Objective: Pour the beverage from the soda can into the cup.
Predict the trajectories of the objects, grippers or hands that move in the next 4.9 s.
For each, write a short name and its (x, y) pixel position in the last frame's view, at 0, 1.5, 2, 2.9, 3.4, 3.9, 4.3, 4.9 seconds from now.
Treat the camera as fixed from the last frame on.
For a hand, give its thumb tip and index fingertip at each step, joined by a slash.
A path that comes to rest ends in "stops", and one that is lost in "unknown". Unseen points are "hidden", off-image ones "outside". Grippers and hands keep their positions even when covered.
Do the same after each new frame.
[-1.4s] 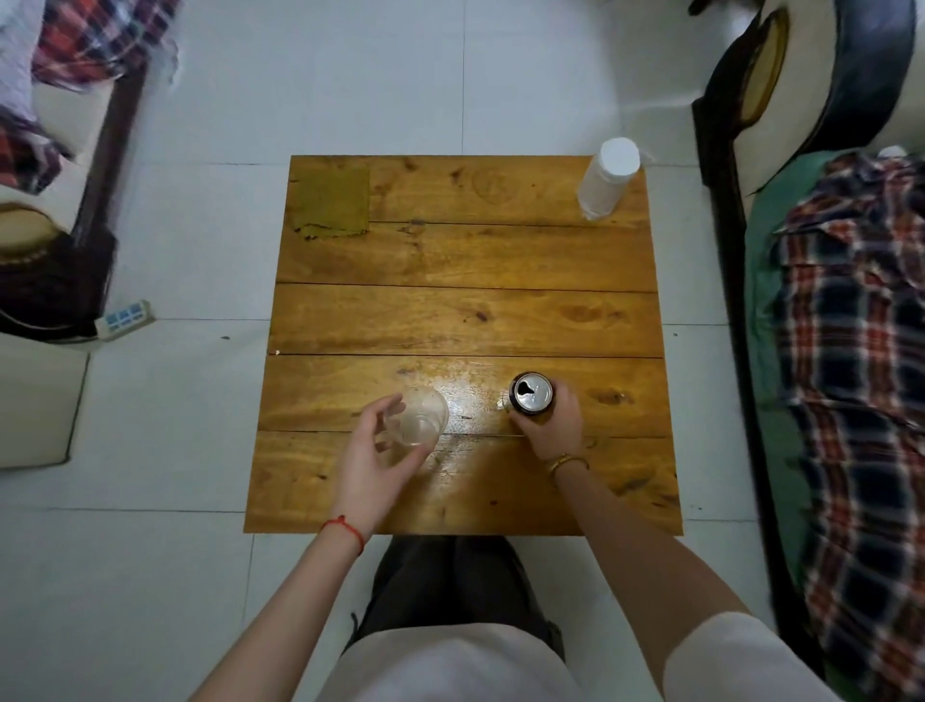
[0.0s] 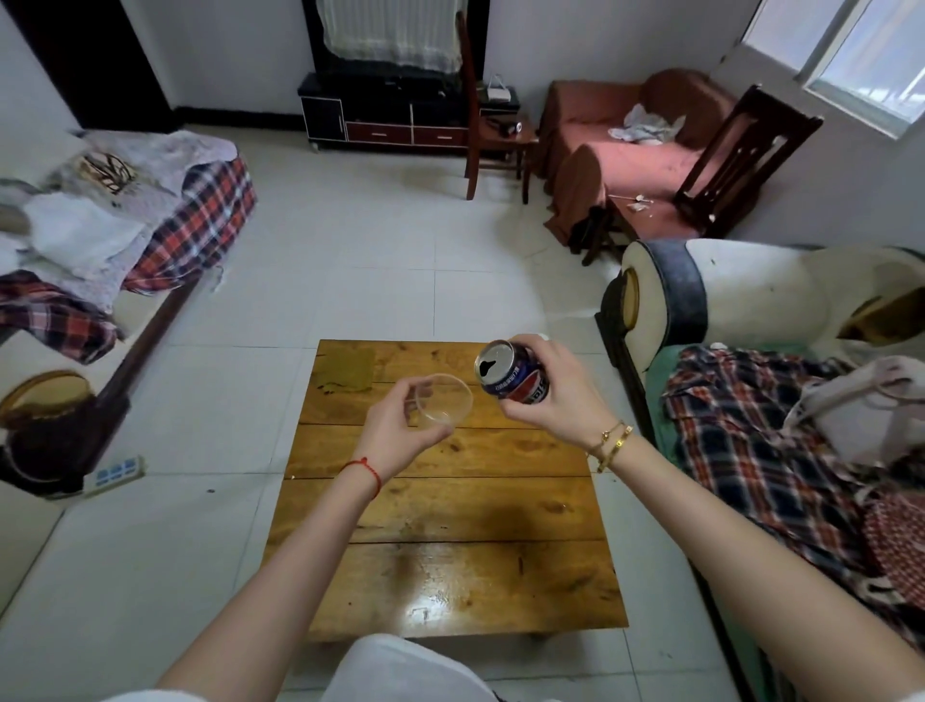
blue Pepsi soda can: (513, 372) (502, 354) stops
right hand: (500, 405)/(508, 345) (502, 384)/(498, 321) (501, 383)/(498, 320) (506, 385)/(501, 321) (505, 387)/(497, 325) (506, 387)/(498, 324) (509, 387)/(501, 323) (514, 384)/(504, 318)

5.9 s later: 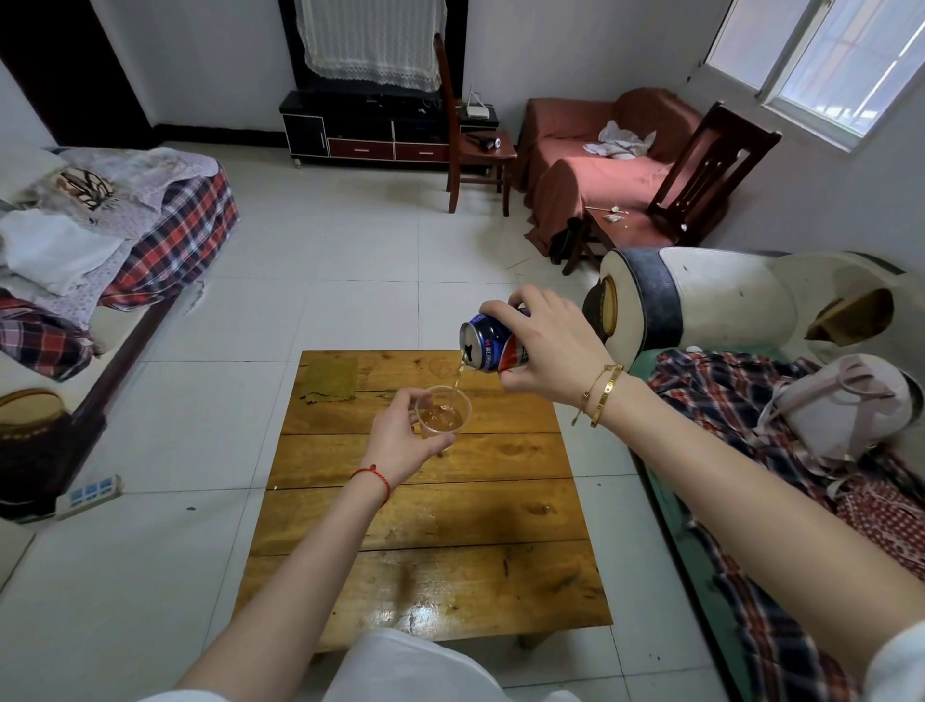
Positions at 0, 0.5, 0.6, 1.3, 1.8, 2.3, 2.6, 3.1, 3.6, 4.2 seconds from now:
blue Pepsi soda can: (493, 343) (489, 338) (490, 338) (488, 338) (483, 347) (487, 372) (498, 401) (489, 478) (491, 505) (492, 506)
clear plastic cup: (441, 412) (439, 415) (440, 416) (437, 419) (438, 425) (422, 407) (400, 419) (389, 483) (391, 509) (395, 512)
left hand: (456, 437)/(431, 394) (456, 438)/(429, 396) (456, 439)/(429, 396) (454, 443)/(427, 400) (455, 448)/(428, 407) (442, 428)/(412, 390) (418, 436)/(391, 401) (406, 492)/(381, 468) (407, 519)/(383, 496) (409, 533)/(381, 497)
right hand: (502, 372)/(489, 310) (501, 368)/(486, 307) (500, 367)/(485, 306) (501, 367)/(485, 306) (490, 377)/(479, 315) (470, 389)/(486, 343) (483, 417)/(504, 381) (473, 494)/(495, 468) (476, 518)/(498, 495) (481, 523)/(507, 494)

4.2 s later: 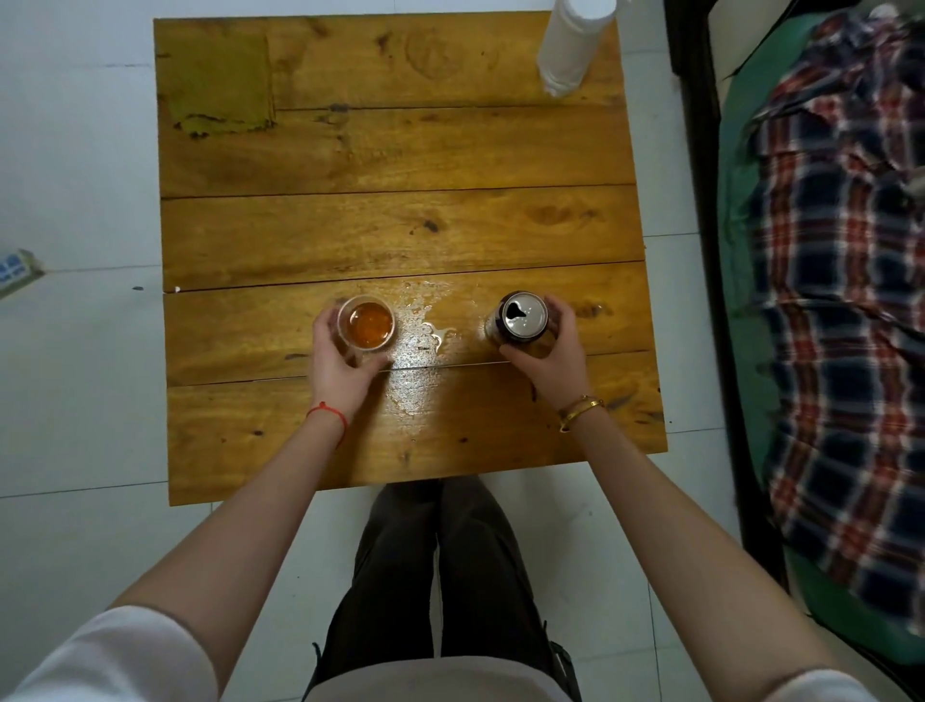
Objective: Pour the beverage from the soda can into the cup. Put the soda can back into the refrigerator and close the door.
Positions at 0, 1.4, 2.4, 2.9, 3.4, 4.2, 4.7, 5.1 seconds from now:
blue Pepsi soda can: (519, 320) (473, 297) outside outside hidden hidden hidden hidden
left hand: (390, 360)/(339, 307) (434, 326)/(448, 329) outside outside outside unknown
right hand: (502, 348)/(545, 299) (491, 323)/(508, 255) outside unknown

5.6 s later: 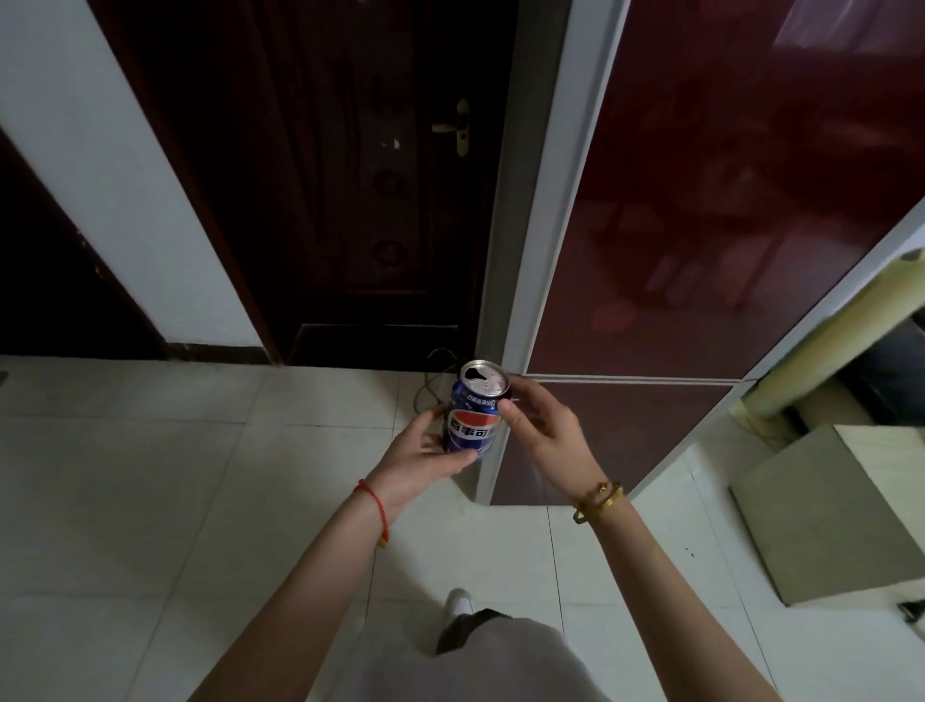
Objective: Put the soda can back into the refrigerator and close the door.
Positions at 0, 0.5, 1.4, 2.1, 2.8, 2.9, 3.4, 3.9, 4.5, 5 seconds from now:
blue Pepsi soda can: (476, 408) (475, 284) (434, 235) (456, 249) (673, 362) (772, 414) hidden hidden hidden hidden
dark red upper refrigerator door: (715, 188) (715, 188) (755, 158) (792, 225) outside outside outside outside outside outside
left hand: (472, 455)/(457, 409) (485, 352)/(460, 319) (460, 310)/(439, 280) (500, 338)/(493, 297) (667, 436)/(674, 374) (714, 463)/(719, 400) outside outside outside outside
right hand: (500, 402)/(498, 382) (496, 298)/(491, 284) (526, 229)/(533, 219) (591, 306)/(584, 255) (841, 486)/outside (905, 522)/outside outside outside outside outside

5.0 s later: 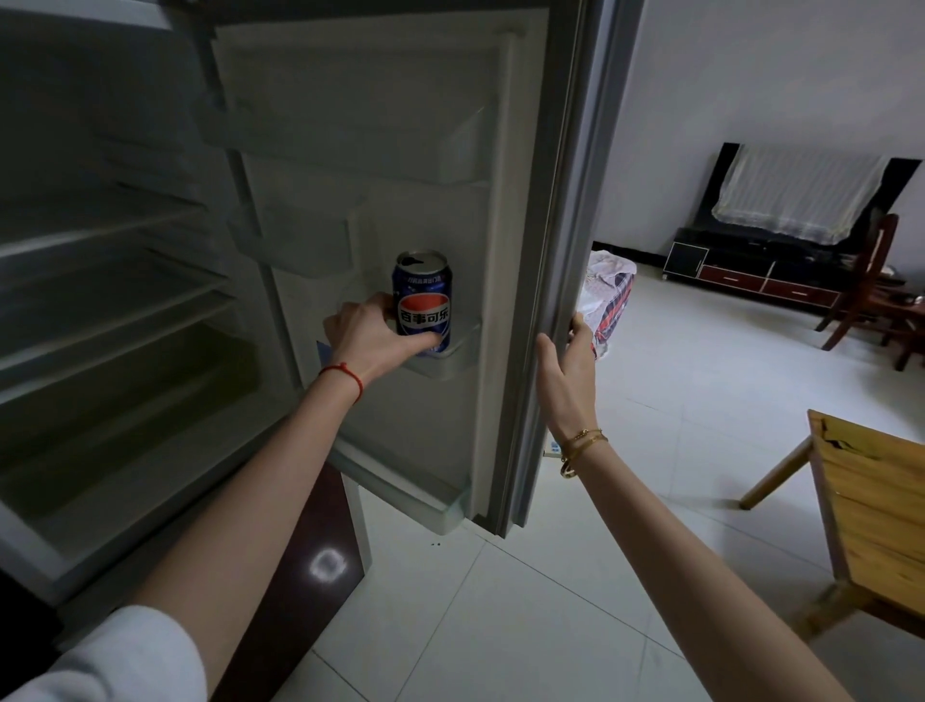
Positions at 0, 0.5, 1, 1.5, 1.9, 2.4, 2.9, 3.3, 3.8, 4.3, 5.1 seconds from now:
blue Pepsi soda can: (422, 302) (435, 304) (437, 353) (437, 353) (437, 353) (437, 353) hidden hidden hidden hidden hidden
dark red upper refrigerator door: (412, 261) (415, 262) (428, 273) (436, 308) (418, 370) (240, 504) outside outside outside outside outside
left hand: (449, 335)/(414, 314) (447, 339)/(420, 330) (423, 348)/(371, 311) (434, 435)/(380, 385) (420, 494)/(359, 435) (293, 546)/(220, 495) (90, 572)/(2, 523) outside outside outside outside
right hand: (541, 333)/(572, 313) (543, 334)/(571, 311) (543, 346)/(567, 320) (526, 385)/(537, 350) (484, 423)/(476, 395) (334, 491)/(310, 441) (100, 533)/(61, 461) outside outside outside outside/(5, 437)

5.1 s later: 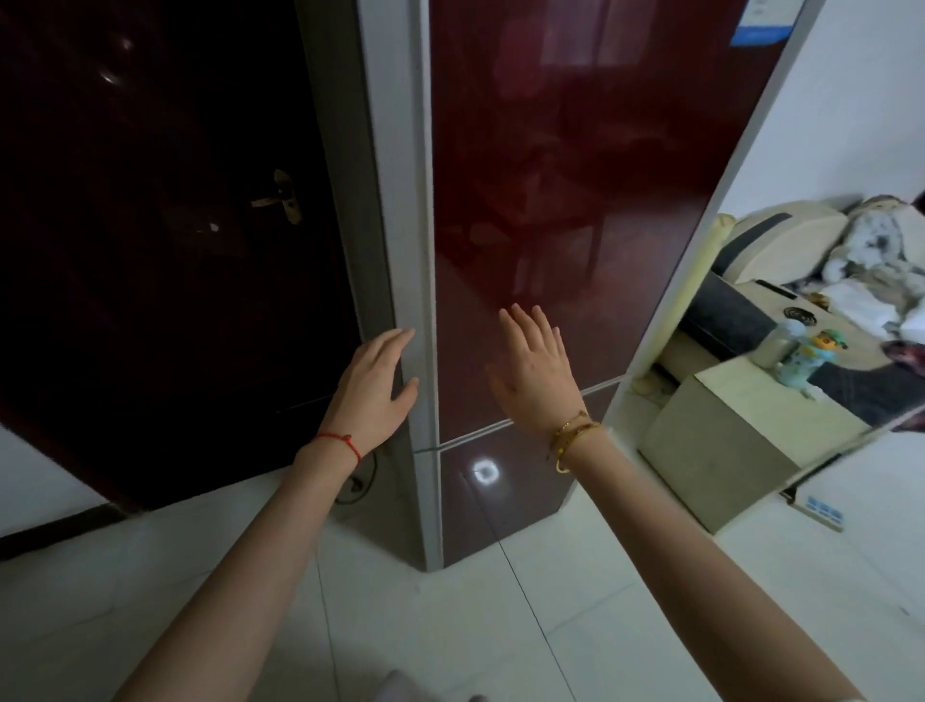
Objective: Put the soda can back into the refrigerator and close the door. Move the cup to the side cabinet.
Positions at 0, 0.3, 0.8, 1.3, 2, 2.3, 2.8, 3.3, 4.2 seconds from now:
left hand: (415, 374)/(408, 325) (459, 409)/(462, 360) (556, 474)/(571, 428) (744, 651)/(773, 598) outside outside unknown
right hand: (493, 364)/(506, 309) (554, 411)/(576, 359) (677, 526)/(715, 480) outside unknown

